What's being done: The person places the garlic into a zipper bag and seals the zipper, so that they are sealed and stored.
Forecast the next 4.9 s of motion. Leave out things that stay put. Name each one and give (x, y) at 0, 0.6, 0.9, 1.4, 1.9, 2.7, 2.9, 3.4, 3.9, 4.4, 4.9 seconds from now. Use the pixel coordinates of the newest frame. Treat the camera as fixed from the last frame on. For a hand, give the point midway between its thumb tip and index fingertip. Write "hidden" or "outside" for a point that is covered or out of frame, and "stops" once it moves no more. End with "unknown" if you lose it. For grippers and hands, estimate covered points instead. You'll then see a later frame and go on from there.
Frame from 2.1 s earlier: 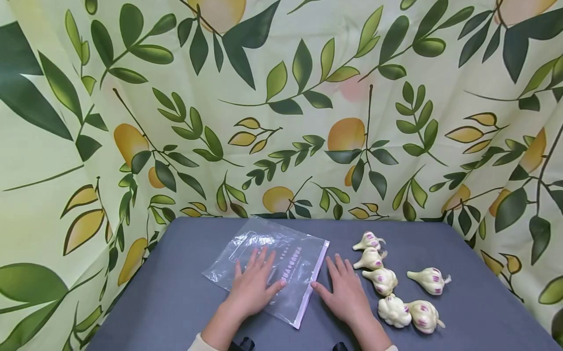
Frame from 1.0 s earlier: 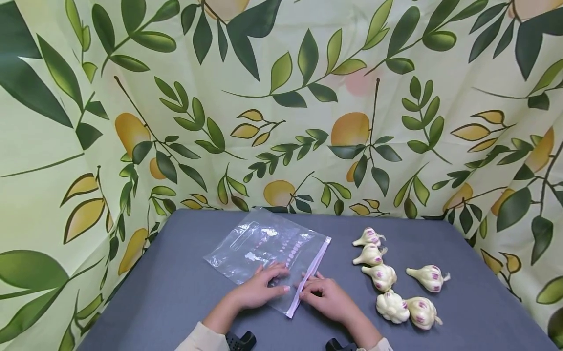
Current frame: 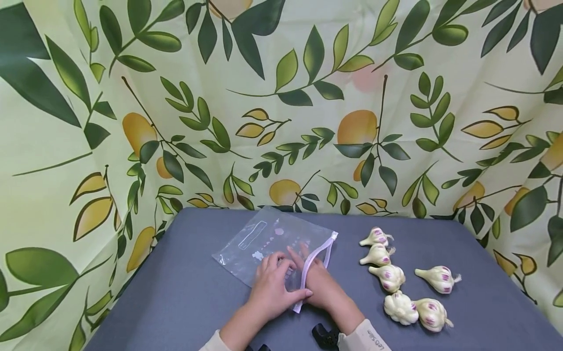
purple-streaked garlic bulb: (377, 255) (377, 255) (377, 255) (374, 254) (358, 256) (339, 266) (337, 266) (318, 263) (312, 257) (300, 252) (300, 252)
right hand: (292, 274) (294, 268) (313, 267) (375, 250) (363, 257) (342, 269) (341, 270) (322, 264) (318, 262) stops

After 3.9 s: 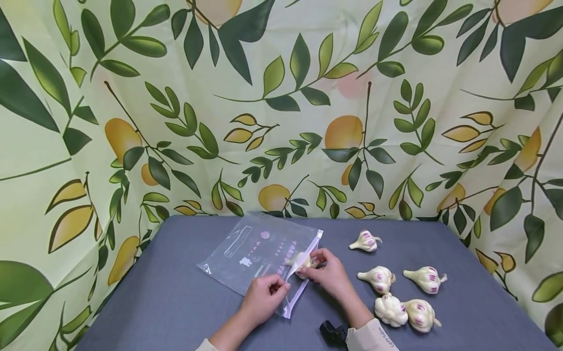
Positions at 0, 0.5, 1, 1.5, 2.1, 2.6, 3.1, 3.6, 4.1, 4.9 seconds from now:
purple-streaked garlic bulb: (303, 261) (291, 258) stops
purple-streaked garlic bulb: (380, 279) (380, 279) (380, 279) (379, 281) (377, 283) (362, 277) (349, 277) (345, 275) (344, 273) (334, 266)
right hand: (309, 267) (305, 270) (307, 267) (354, 244) (372, 264) (357, 273) (347, 279) (345, 270) (346, 274) (336, 268)

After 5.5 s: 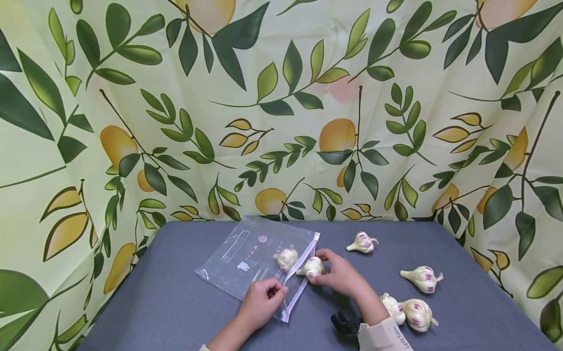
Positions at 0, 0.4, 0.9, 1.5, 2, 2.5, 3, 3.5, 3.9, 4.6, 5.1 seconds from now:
purple-streaked garlic bulb: (313, 268) (307, 270) (305, 271) (296, 267) (292, 255) stops
purple-streaked garlic bulb: (362, 243) (362, 243) (362, 243) (362, 243) (362, 243) (362, 243) (362, 243) (362, 243) (361, 244) (358, 247) (353, 251)
right hand: (316, 270) (309, 273) (312, 272) (303, 278) (297, 278) (302, 275) (325, 257) (342, 233) (361, 234) (362, 243) (357, 249)

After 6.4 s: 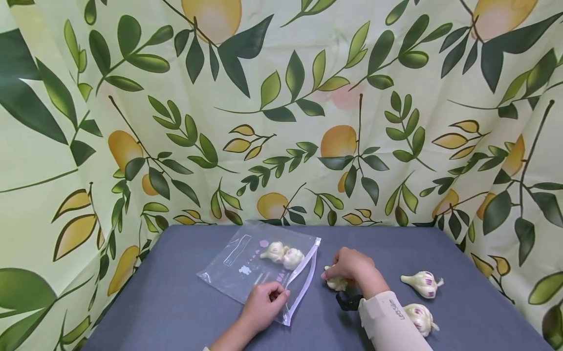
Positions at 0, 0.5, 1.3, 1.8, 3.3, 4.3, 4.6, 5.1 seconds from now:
purple-streaked garlic bulb: (337, 280) (334, 279) (331, 268) (329, 263) (329, 262) (323, 264) (315, 268) (306, 272)
right hand: (335, 280) (331, 277) (329, 264) (329, 260) (332, 257) (323, 260) (316, 266) (306, 274)

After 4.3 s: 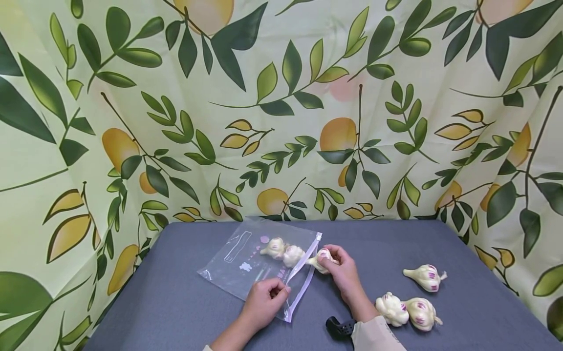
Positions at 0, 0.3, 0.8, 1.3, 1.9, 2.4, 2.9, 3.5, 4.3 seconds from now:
purple-streaked garlic bulb: (324, 260) (316, 264) (306, 268) (295, 271) (285, 269) stops
white garlic bulb: (392, 309) (392, 309) (392, 309) (392, 309) (392, 309) (392, 309) (392, 309) (392, 309) (365, 291)
right hand: (324, 256) (317, 263) (307, 270) (304, 274) (298, 278) (299, 277) (331, 259) (386, 280) (361, 285)

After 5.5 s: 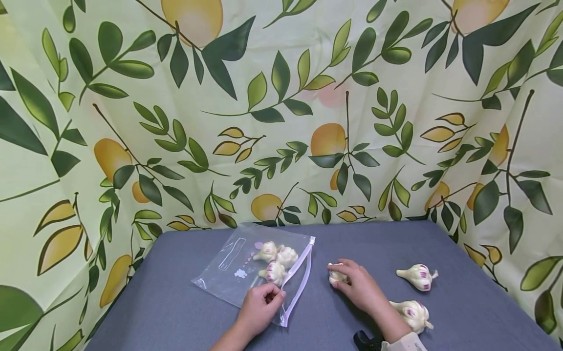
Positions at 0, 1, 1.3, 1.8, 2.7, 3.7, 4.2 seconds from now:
white garlic bulb: (339, 277) (336, 275) (335, 274) (335, 272) (318, 263) (293, 269) (280, 259)
right hand: (335, 278) (336, 276) (335, 272) (338, 275) (318, 266) (300, 274) (290, 275)

